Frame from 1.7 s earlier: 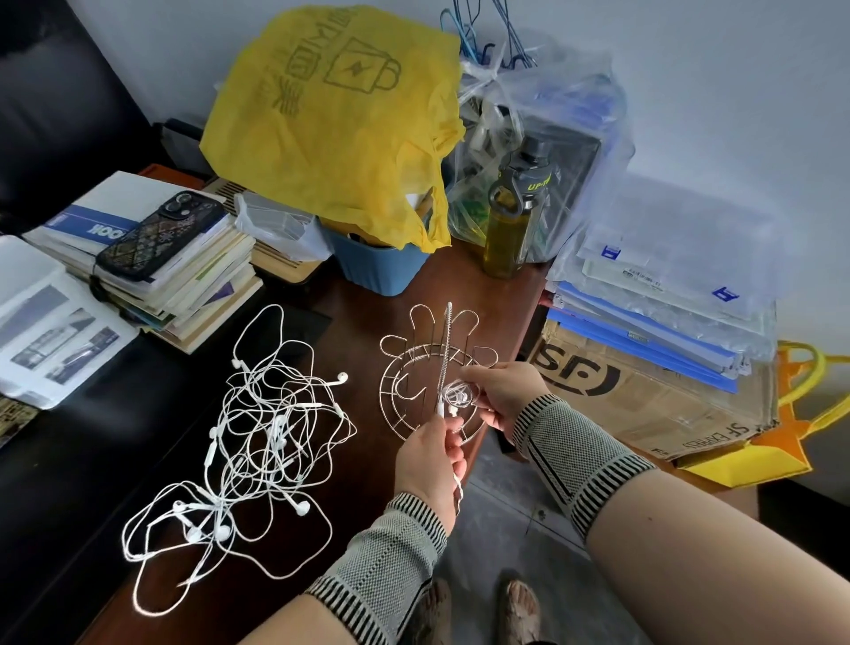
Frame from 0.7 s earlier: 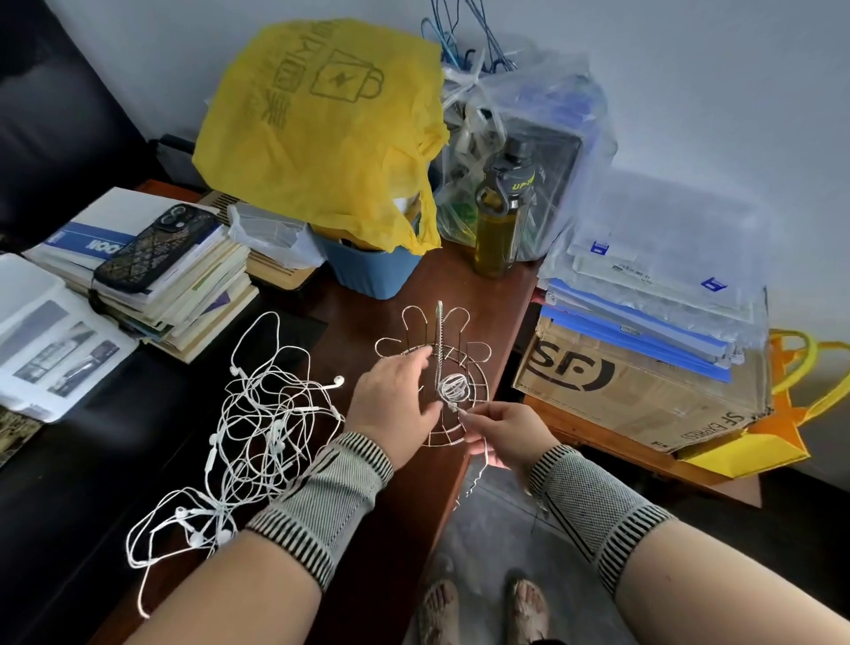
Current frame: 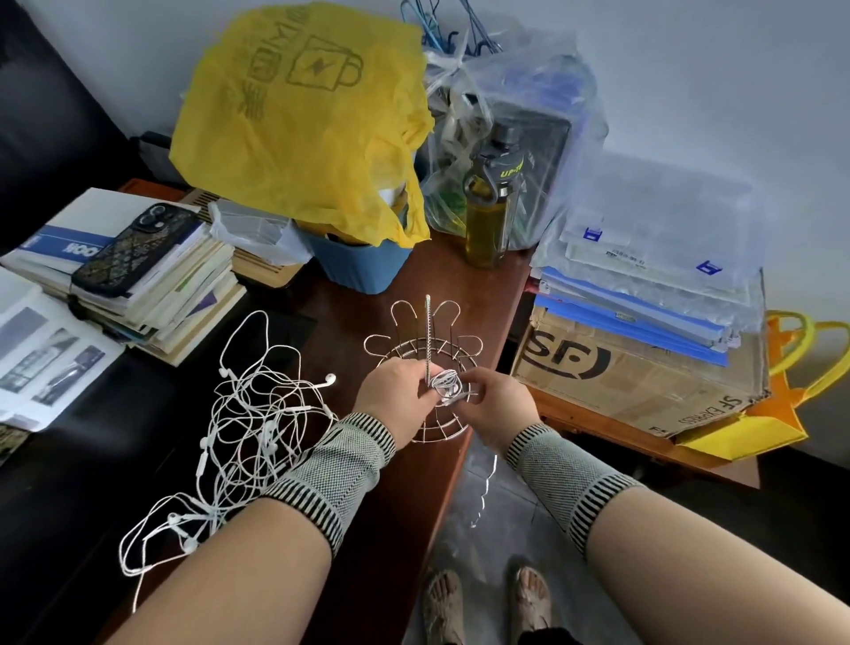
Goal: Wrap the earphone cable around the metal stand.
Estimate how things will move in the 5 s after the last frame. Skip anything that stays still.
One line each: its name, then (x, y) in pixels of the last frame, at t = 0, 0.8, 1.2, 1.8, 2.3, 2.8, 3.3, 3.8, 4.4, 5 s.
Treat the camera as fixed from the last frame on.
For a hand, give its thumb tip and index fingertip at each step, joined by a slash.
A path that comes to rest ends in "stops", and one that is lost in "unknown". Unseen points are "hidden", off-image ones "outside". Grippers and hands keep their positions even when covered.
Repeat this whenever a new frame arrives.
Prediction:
left hand: (443, 380)/(444, 368) (449, 380)/(447, 385) (439, 399)/(442, 376) (450, 382)/(438, 380) (441, 386)/(436, 384) (443, 382)/(432, 391) (437, 383)/(432, 375) (431, 386)/(432, 386) (443, 389)/(436, 380) (434, 390)/(433, 390)
right hand: (449, 397)/(451, 380) (439, 395)/(443, 392) (439, 402)/(438, 403) (441, 403)/(452, 419) (491, 368)/(497, 382) (440, 347)/(449, 359) (437, 362)/(427, 357) (433, 389)/(434, 390) (476, 390)/(483, 406) (445, 381)/(432, 369)

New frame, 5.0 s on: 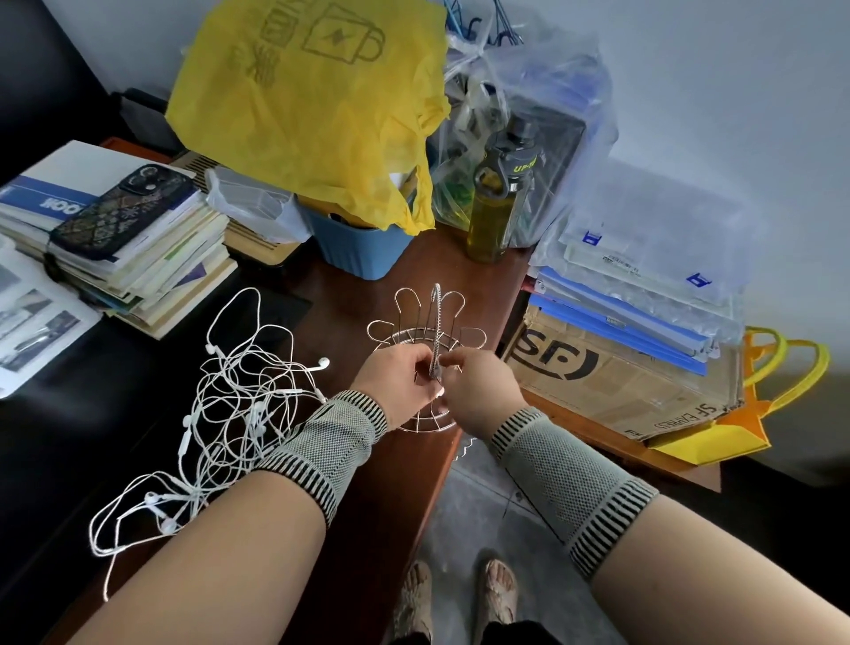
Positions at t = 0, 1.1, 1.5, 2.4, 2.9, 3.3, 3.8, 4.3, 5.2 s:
metal wire stand: (429, 348) (409, 366) (419, 368) stops
coiled white earphones: (440, 379) (447, 372) (453, 380) (458, 390) stops
left hand: (435, 380)/(434, 379) (448, 374)/(434, 364) (452, 391)/(434, 357) (457, 420)/(454, 365) (452, 416)/(452, 356) (454, 415)/(454, 355) (455, 411)/(452, 358) (453, 413)/(446, 373) (454, 413)/(444, 380)
right hand: (448, 371)/(434, 359) (474, 381)/(475, 384) (469, 397)/(467, 399) (465, 403)/(462, 396) (487, 362)/(495, 380) (451, 342)/(452, 362) (459, 367)/(446, 377) (469, 395)/(461, 397) (470, 395)/(467, 389)

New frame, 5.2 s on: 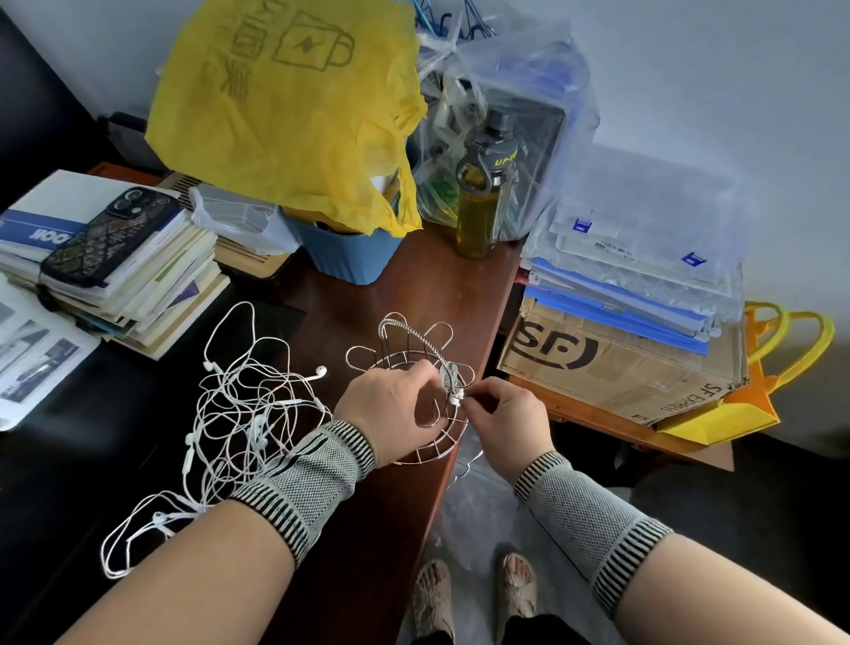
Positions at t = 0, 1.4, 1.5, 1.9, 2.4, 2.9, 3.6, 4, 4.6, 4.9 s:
left hand: (450, 413)/(439, 380) (447, 415)/(442, 382) (447, 415)/(442, 383) (447, 412)/(447, 378) (445, 410)/(443, 378) (443, 406)/(447, 363) (440, 409)/(438, 385) (437, 414)/(439, 378) (441, 411)/(449, 372) (443, 408)/(450, 368)
right hand: (466, 393)/(462, 388) (475, 371)/(489, 391) (474, 358)/(481, 377) (442, 348)/(450, 361) (449, 351)/(449, 358) (464, 378)/(445, 383) (465, 408)/(461, 414) (499, 402)/(503, 418) (444, 337)/(455, 353) (439, 342)/(434, 359)

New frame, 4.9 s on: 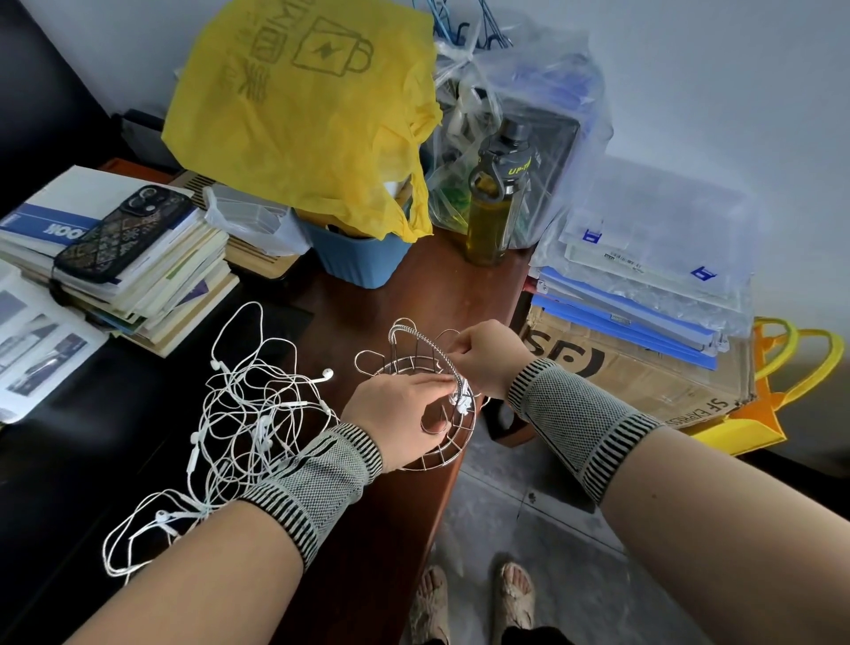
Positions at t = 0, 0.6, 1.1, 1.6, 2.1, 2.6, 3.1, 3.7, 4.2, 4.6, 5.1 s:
left hand: (451, 416)/(458, 376) (451, 415)/(452, 378) (459, 434)/(453, 385) (453, 418)/(444, 392) (451, 423)/(447, 398) (460, 418)/(444, 386) (457, 418)/(449, 399) (458, 419)/(447, 397) (457, 419)/(450, 400) (461, 414)/(449, 366) (459, 416)/(452, 392)
right hand: (448, 349)/(443, 366) (458, 387)/(445, 391) (475, 418)/(462, 411) (487, 398)/(485, 409) (465, 354)/(476, 367) (478, 388)/(446, 385) (481, 401)/(479, 402) (495, 386)/(503, 403) (453, 354)/(471, 374) (464, 372)/(447, 379) (483, 390)/(478, 390)

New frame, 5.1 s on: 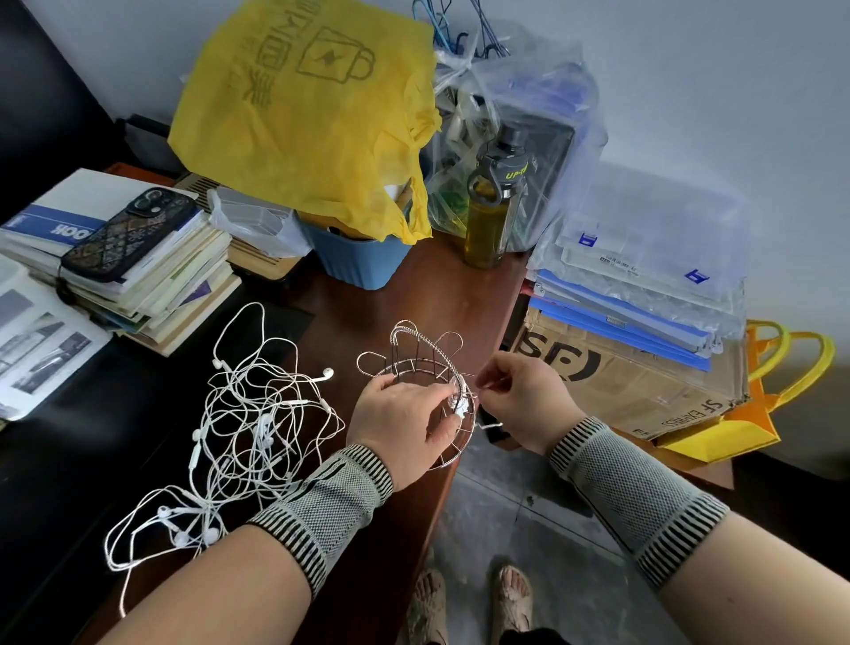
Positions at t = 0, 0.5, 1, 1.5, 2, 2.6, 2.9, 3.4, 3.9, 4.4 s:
right hand: (481, 387)/(475, 387) (479, 408)/(470, 410) (482, 419)/(475, 418) (503, 381)/(506, 396) (457, 360)/(445, 369) (473, 404)/(469, 401) (489, 418)/(478, 418) (488, 358)/(500, 373) (463, 357)/(479, 379) (472, 371)/(457, 379)

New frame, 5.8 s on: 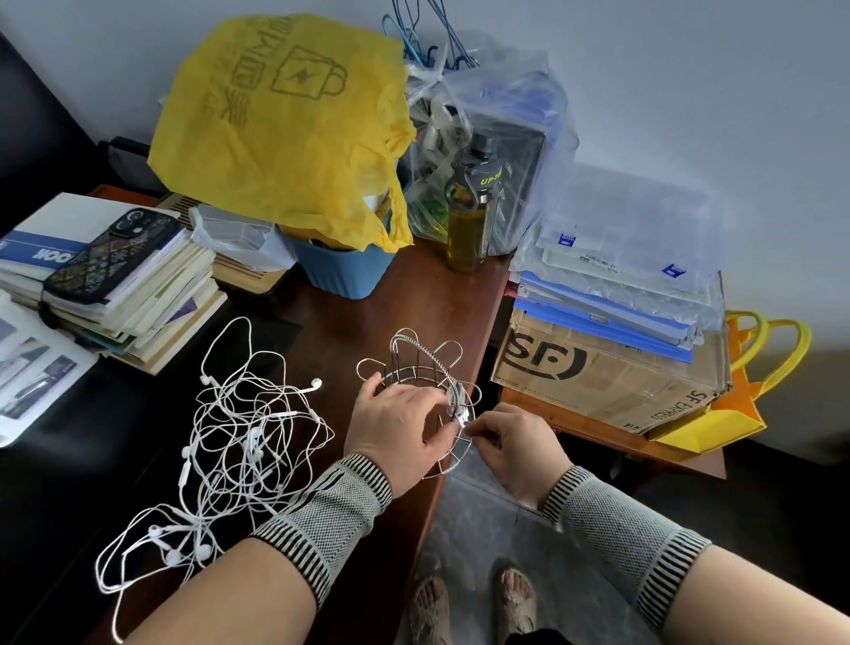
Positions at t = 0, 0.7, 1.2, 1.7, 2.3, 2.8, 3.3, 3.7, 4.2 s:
left hand: (457, 420)/(445, 405) (456, 421)/(445, 404) (455, 420)/(446, 404) (459, 420)/(444, 402) (458, 421)/(450, 406) (461, 420)/(444, 397) (460, 419)/(450, 391) (461, 417)/(445, 385) (459, 422)/(452, 400)
right hand: (471, 431)/(459, 428) (496, 374)/(507, 394) (451, 363)/(452, 377) (455, 396)/(443, 401) (467, 422)/(459, 422) (496, 392)/(497, 404) (443, 362)/(447, 380) (461, 403)/(447, 411) (465, 425)/(466, 423)

